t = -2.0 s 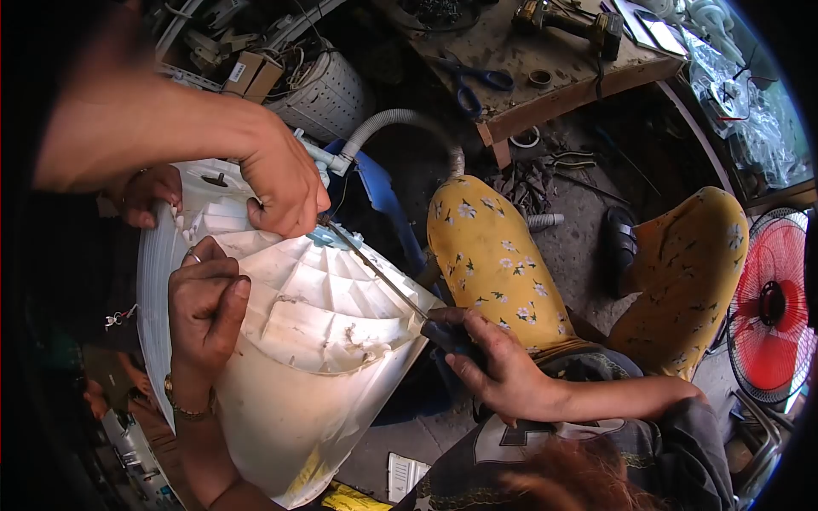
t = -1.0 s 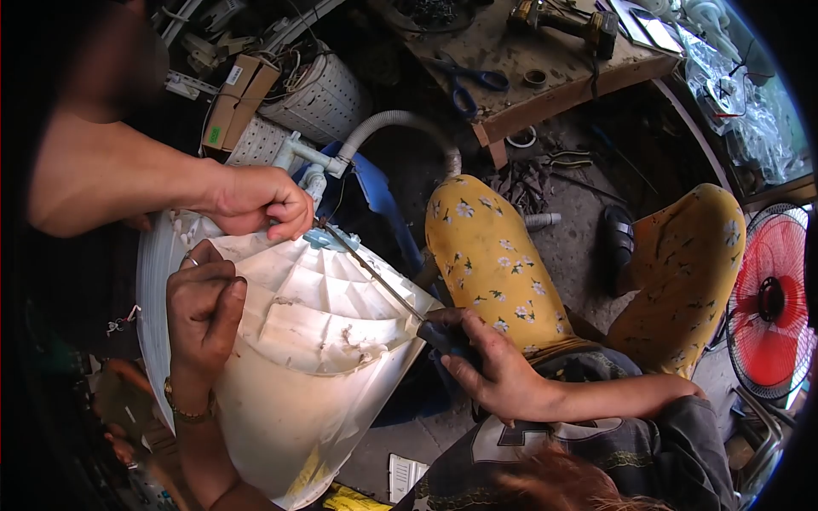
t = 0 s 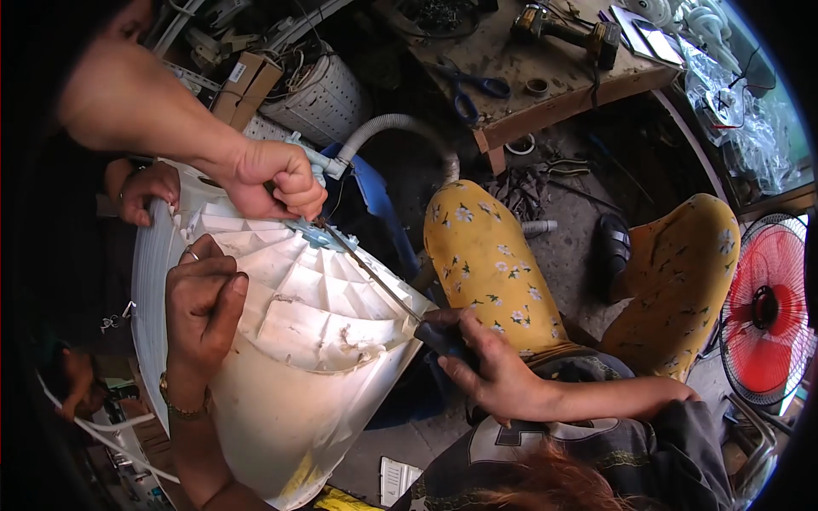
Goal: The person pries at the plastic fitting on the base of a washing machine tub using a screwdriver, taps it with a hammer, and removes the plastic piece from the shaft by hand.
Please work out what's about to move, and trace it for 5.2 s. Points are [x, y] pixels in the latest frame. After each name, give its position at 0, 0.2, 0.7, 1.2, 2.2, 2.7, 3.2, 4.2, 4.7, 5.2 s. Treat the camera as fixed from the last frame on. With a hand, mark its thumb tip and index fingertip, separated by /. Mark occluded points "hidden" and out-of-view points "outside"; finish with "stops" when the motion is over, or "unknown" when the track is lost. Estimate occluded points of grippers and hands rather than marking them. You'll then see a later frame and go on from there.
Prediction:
white plastic washing machine tub: [288, 337] [286, 339] [284, 346] [284, 346] [272, 227] [287, 212] [306, 207] [256, 261] [257, 272] [266, 285]
long screwdriver with black and blue handle: [412, 313] [409, 315] [408, 317] [519, 222] [569, 187] stops
claw hammer: hidden hidden hidden hidden [511, 223] [511, 223] [532, 228] [498, 94] [487, 107] [500, 138]
left hand: [243, 279]/[224, 303] [239, 279]/[219, 306] [236, 278]/[220, 307] [244, 292]/[223, 317] [246, 310]/[233, 320] [269, 354]/[255, 338] [278, 339]/[269, 308] [286, 349]/[248, 354] [280, 347]/[253, 353] [279, 348]/[255, 354]
right hand: [448, 361]/[436, 320] [443, 364]/[433, 323] [440, 363]/[431, 323] [556, 265]/[551, 228] [575, 40]/[587, 23] [580, 164]/[593, 145] [518, 243]/[524, 225] [531, 147]/[514, 167] [510, 137]/[500, 163] [506, 160]/[495, 184]

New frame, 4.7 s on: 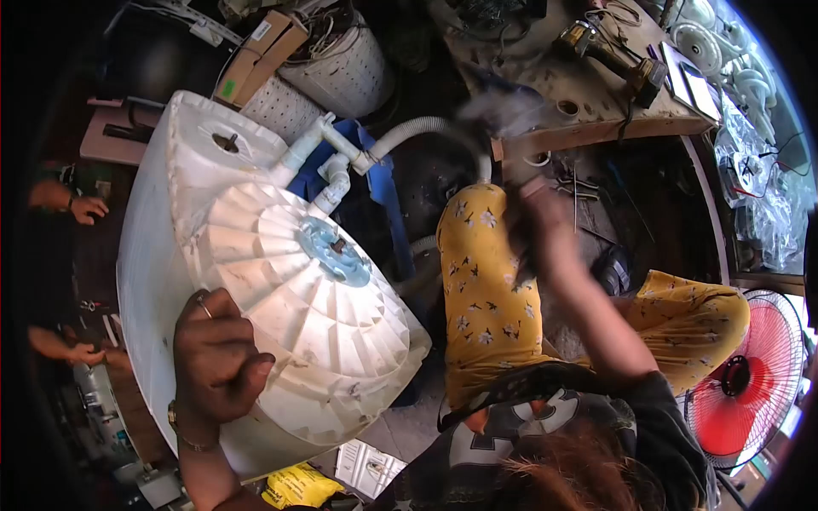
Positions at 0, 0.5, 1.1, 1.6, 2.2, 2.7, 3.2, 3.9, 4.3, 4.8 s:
white plastic washing machine tub: [256, 287] [264, 302] [267, 288] [277, 288] [295, 278] [292, 273] [235, 290] [231, 353] [218, 374] [226, 357]
long screwdriver with black and blue handle: [575, 204] [575, 204] [575, 204] [575, 204] [575, 204] [575, 204] [574, 218] [452, 383] [404, 387] [426, 328]
claw hammer: [518, 172] [518, 202] [603, 176] [504, 199] [397, 252] [567, 254] [541, 246] stops
left hand: [276, 365]/[249, 365] [274, 364]/[251, 366] [275, 365]/[247, 362] [275, 360]/[246, 359] [270, 363]/[238, 359] [271, 366]/[237, 362] [274, 362]/[241, 368] [267, 350]/[240, 367] [266, 344]/[235, 369] [269, 360]/[239, 380]
right hand: [531, 176]/[514, 198] [520, 199]/[504, 218] [623, 162]/[588, 164] [500, 205]/[484, 209] [403, 274]/[404, 261] [570, 253]/[572, 253] [568, 253]/[583, 246] [520, 429]/[504, 372] [458, 438]/[452, 370] [480, 363]/[464, 314]

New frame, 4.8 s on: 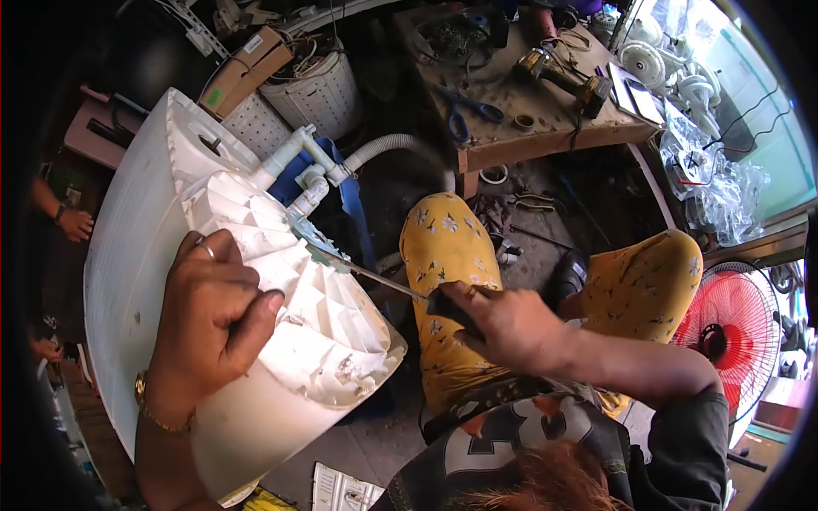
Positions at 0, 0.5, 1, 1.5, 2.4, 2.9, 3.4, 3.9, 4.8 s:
white plastic washing machine tub: [224, 294] [266, 285] [256, 301] [286, 302] [304, 302] [300, 267] [201, 232] [201, 230] [215, 213]
long screwdriver with black and blue handle: [415, 295] [504, 266] [529, 295] [476, 310] [515, 255] [500, 110] [409, 5] [249, 113] [235, 144]
left hand: [271, 299]/[232, 324] [249, 243]/[217, 272] [257, 234]/[223, 271] [330, 231]/[283, 277] [302, 189]/[260, 229] [309, 223]/[273, 252] [275, 315]/[235, 327] [315, 329]/[272, 337] [314, 340]/[271, 337]
right hand: [468, 332]/[449, 284] [489, 350]/[477, 295] [495, 363]/[482, 311] [501, 358]/[483, 305] [495, 289]/[474, 255] [514, 130]/[513, 117] outside unknown

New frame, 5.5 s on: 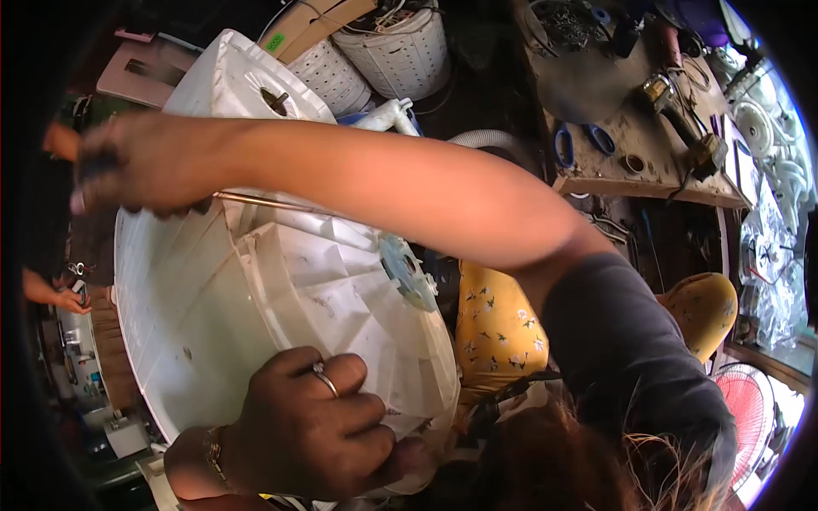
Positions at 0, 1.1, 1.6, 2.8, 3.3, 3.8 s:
white plastic washing machine tub: [275, 281] hidden hidden [280, 248] [238, 290] [213, 373]
long screwdriver with black and blue handle: [224, 195] hidden hidden hidden [620, 192] hidden

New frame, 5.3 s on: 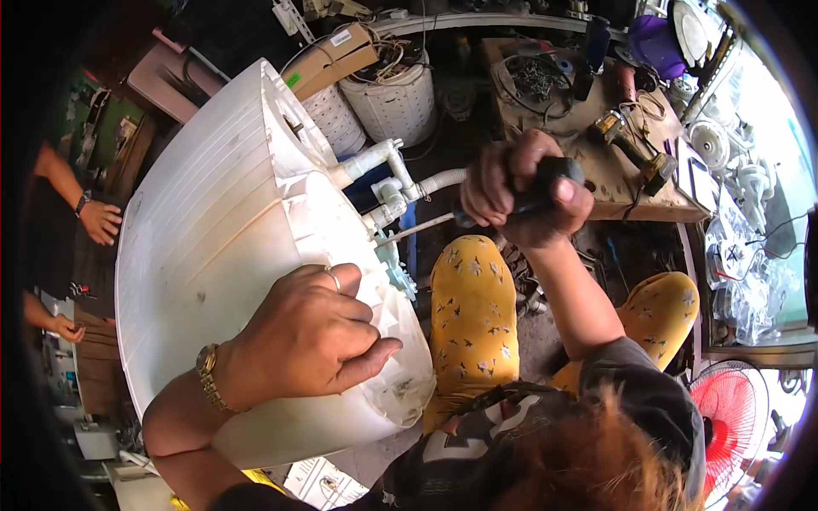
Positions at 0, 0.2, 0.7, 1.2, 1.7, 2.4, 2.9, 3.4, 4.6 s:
white plastic washing machine tub: [256, 268] [267, 260] [288, 255] [292, 311] [291, 336] [296, 293] [288, 307] [301, 294] [311, 248]
long screwdriver with black and blue handle: [470, 215] [406, 203] [538, 253] [494, 413] [463, 420] [455, 372] [575, 337] [508, 220] [311, 127]
right hand: [551, 177]/[507, 183] [453, 200]/[435, 181] [717, 243]/[633, 240] [576, 503]/[530, 475] [496, 503]/[468, 467] [463, 454]/[449, 411] [678, 364]/[608, 343] [541, 72]/[467, 167] [237, 61]/[272, 99]

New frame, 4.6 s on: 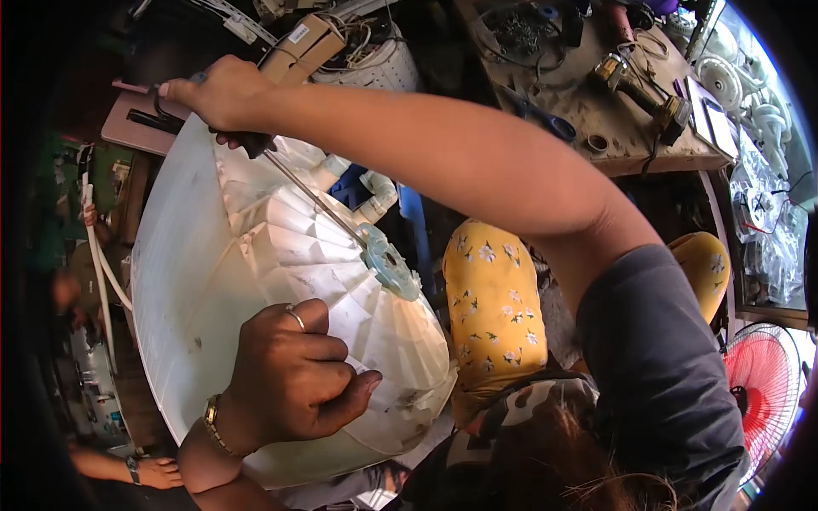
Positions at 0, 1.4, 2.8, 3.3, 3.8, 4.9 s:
white plastic washing machine tub: [275, 294] [264, 273] [274, 280] [297, 294] [320, 324] [297, 320]
long screwdriver with black and blue handle: [262, 148] [313, 164] [404, 183] [260, 287] [128, 301] [559, 151]
left hand: [366, 378]/[321, 392] [366, 391]/[327, 395] [372, 389]/[326, 393] [366, 388]/[324, 400] [367, 371]/[323, 385] [371, 367]/[322, 375]
right hand: [162, 113]/[214, 133] [239, 101]/[254, 102] outside/[351, 16] [187, 389]/[181, 317] [111, 406]/[110, 338] [551, 171]/[539, 158]

